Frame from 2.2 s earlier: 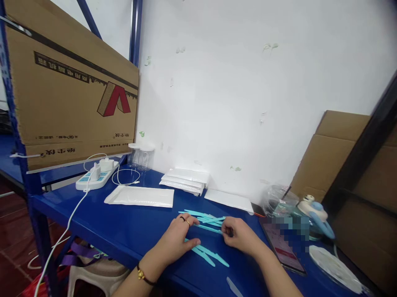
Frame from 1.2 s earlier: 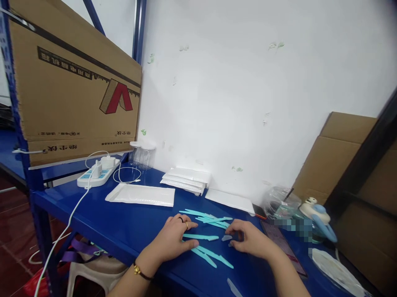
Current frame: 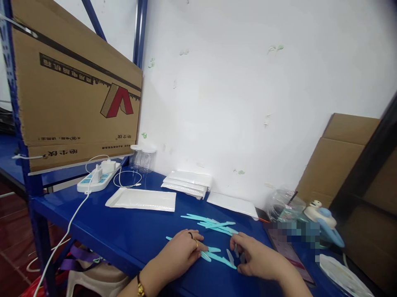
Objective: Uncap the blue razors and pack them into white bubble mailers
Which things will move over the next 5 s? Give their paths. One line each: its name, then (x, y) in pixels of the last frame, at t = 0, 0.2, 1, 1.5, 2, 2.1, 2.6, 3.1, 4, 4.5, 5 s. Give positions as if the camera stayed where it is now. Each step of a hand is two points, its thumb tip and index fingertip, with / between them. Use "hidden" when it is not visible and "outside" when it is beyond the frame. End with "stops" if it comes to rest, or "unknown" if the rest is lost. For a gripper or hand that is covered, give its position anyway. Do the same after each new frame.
blue razor: hidden hidden hidden (216, 231) (217, 231) (207, 229) hidden hidden hidden hidden hidden
blue razor: hidden hidden hidden hidden hidden hidden (215, 235) (205, 238) hidden hidden hidden
blue razor: hidden hidden hidden hidden hidden hidden hidden hidden hidden (205, 217) (217, 218)
left hand: (200, 253)/(211, 250) (209, 237)/(211, 229) (192, 225)/(190, 233) (198, 229)/(200, 226) (207, 227)/(200, 232) (201, 230)/(197, 233) (204, 231)/(205, 228) (201, 232)/(199, 233) (202, 226)/(198, 229) (195, 218)/(197, 212) (200, 215)/(203, 211)
right hand: (245, 274)/(235, 253) (238, 266)/(230, 252) (233, 243)/(236, 253) (240, 234)/(237, 234) (239, 233)/(237, 238) (243, 237)/(242, 242) (232, 238)/(230, 239) (242, 238)/(241, 240) (230, 232)/(233, 235) (219, 223)/(218, 223) (234, 227)/(235, 228)

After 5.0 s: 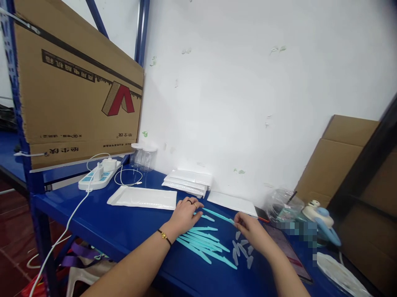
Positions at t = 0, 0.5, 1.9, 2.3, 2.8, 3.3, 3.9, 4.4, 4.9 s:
clear plastic razor cap: hidden hidden (235, 231) (232, 228) (232, 219) (223, 216) hidden hidden hidden
clear plastic razor cap: hidden hidden hidden hidden hidden hidden (241, 236) (227, 228) (223, 229)
left hand: (201, 213)/(203, 210) (199, 222)/(197, 223) (201, 212)/(203, 214) (204, 213)/(204, 215) (205, 213)/(205, 214) (208, 213)/(207, 214) (203, 218)/(203, 212) (202, 221)/(202, 223) (204, 221)/(204, 223)
right hand: (234, 225)/(235, 227) (240, 237)/(240, 237) (238, 230)/(234, 230) (236, 231)/(232, 230) (233, 218)/(233, 219) (226, 216)/(228, 217) (245, 236)/(242, 234) (230, 229)/(230, 231) (226, 230)/(227, 232)

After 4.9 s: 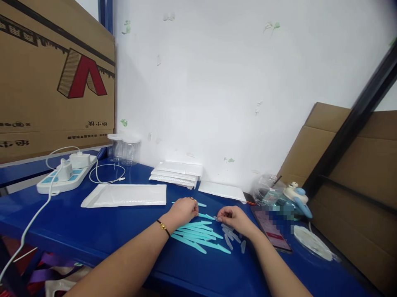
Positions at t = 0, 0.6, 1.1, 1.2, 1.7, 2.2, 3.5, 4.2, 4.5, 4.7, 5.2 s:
clear plastic razor cap: hidden hidden hidden hidden hidden hidden (225, 230) (215, 222) (212, 222) (210, 221) hidden
left hand: (196, 213)/(196, 215) (197, 224)/(193, 217) (192, 215)/(193, 217) (192, 216)/(193, 218) (191, 215)/(195, 218) (193, 214)/(193, 219) (196, 224)/(196, 219) (193, 217)/(193, 216) (196, 220)/(196, 218) (195, 218)/(196, 217) (200, 232)/(199, 226)
right hand: (218, 219)/(219, 221) (228, 222)/(229, 223) (226, 222)/(226, 225) (226, 222)/(225, 224) (225, 225)/(222, 223) (222, 224)/(221, 223) (229, 230)/(229, 229) (220, 225)/(219, 225) (214, 223)/(214, 225) (216, 219)/(214, 221) (246, 238)/(239, 229)

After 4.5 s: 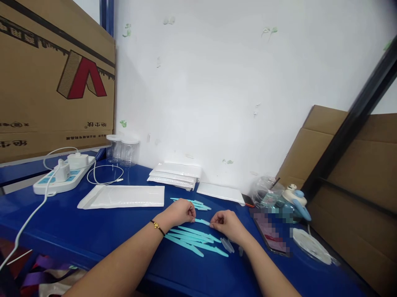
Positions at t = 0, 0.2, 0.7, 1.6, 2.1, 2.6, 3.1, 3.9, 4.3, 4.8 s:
clear plastic razor cap: hidden hidden hidden (219, 215) (212, 219) hidden hidden hidden hidden hidden
clear plastic razor cap: hidden hidden hidden hidden hidden (234, 241) (228, 217) hidden hidden hidden
clear plastic razor cap: hidden hidden hidden hidden hidden hidden hidden hidden (225, 238) (225, 217)
left hand: (194, 221)/(194, 220) (193, 220)/(194, 219) (197, 234)/(197, 228) (195, 214)/(196, 217) (196, 216)/(198, 219) (198, 222)/(198, 215) (199, 216)/(199, 216) (196, 207)/(195, 207) (195, 237)/(195, 228) (192, 226)/(193, 226)
right hand: (212, 225)/(212, 227) (214, 221)/(212, 223) (244, 241)/(237, 231) (221, 217)/(221, 220) (213, 219)/(212, 221) (231, 233)/(230, 230) (228, 215)/(227, 212) (220, 213)/(220, 211) (230, 243)/(228, 239) (224, 220)/(226, 218)

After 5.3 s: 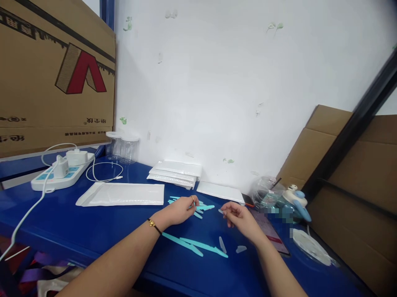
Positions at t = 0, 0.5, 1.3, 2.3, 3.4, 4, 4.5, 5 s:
blue razor: (210, 248) (210, 248) (210, 248) (202, 225) (207, 215) (206, 213) (194, 206) hidden
clear plastic razor cap: (222, 244) (222, 244) (222, 244) (222, 227) (217, 225) (219, 213) hidden hidden
clear plastic razor cap: (241, 249) (241, 249) (241, 249) (241, 249) (241, 249) (241, 249) (241, 249) (225, 232)
left hand: (196, 207)/(197, 209) (197, 210)/(199, 210) (191, 206)/(194, 202) (195, 225)/(193, 224) (197, 216)/(196, 218) (197, 214)/(195, 216) (192, 211)/(190, 207) (185, 240)/(184, 241)
right hand: (223, 212)/(222, 211) (222, 212)/(220, 211) (223, 234)/(219, 229) (228, 226)/(226, 230) (222, 220)/(224, 226) (223, 210)/(222, 214) (232, 232)/(231, 228) (228, 234)/(230, 234)

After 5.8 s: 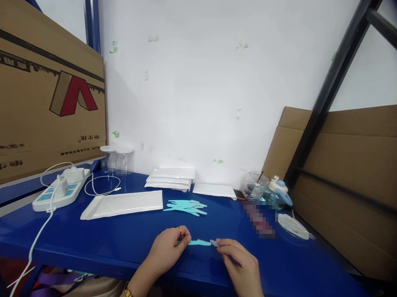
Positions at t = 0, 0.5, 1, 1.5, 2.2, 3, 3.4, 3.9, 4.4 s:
white bubble mailer: (123, 204) (123, 204) (123, 204) (123, 204) (129, 203) (186, 198) (208, 220) (193, 228) (184, 226)
bunch of blue razors: (185, 207) (185, 207) (185, 207) (181, 208) (218, 198) (231, 177) (237, 182) (230, 186) (201, 191)
blue razor: (195, 243) (195, 246) (187, 221) hidden hidden hidden hidden hidden hidden
clear plastic razor cap: (214, 243) (204, 246) hidden hidden hidden hidden hidden hidden hidden
left hand: (189, 237)/(187, 243) (192, 240)/(191, 246) (146, 221)/(148, 209) (142, 225)/(143, 208) (115, 210)/(102, 204) (198, 211)/(185, 203) (218, 219)/(215, 205) (214, 224)/(205, 168) (195, 226)/(185, 178)
right hand: (223, 249)/(218, 254) (213, 252)/(206, 258) (198, 233)/(194, 214) (194, 219)/(186, 208) (210, 195)/(209, 194) (231, 187)/(230, 190) (263, 178)/(256, 180) (247, 168)/(252, 176) (211, 172)/(215, 175)

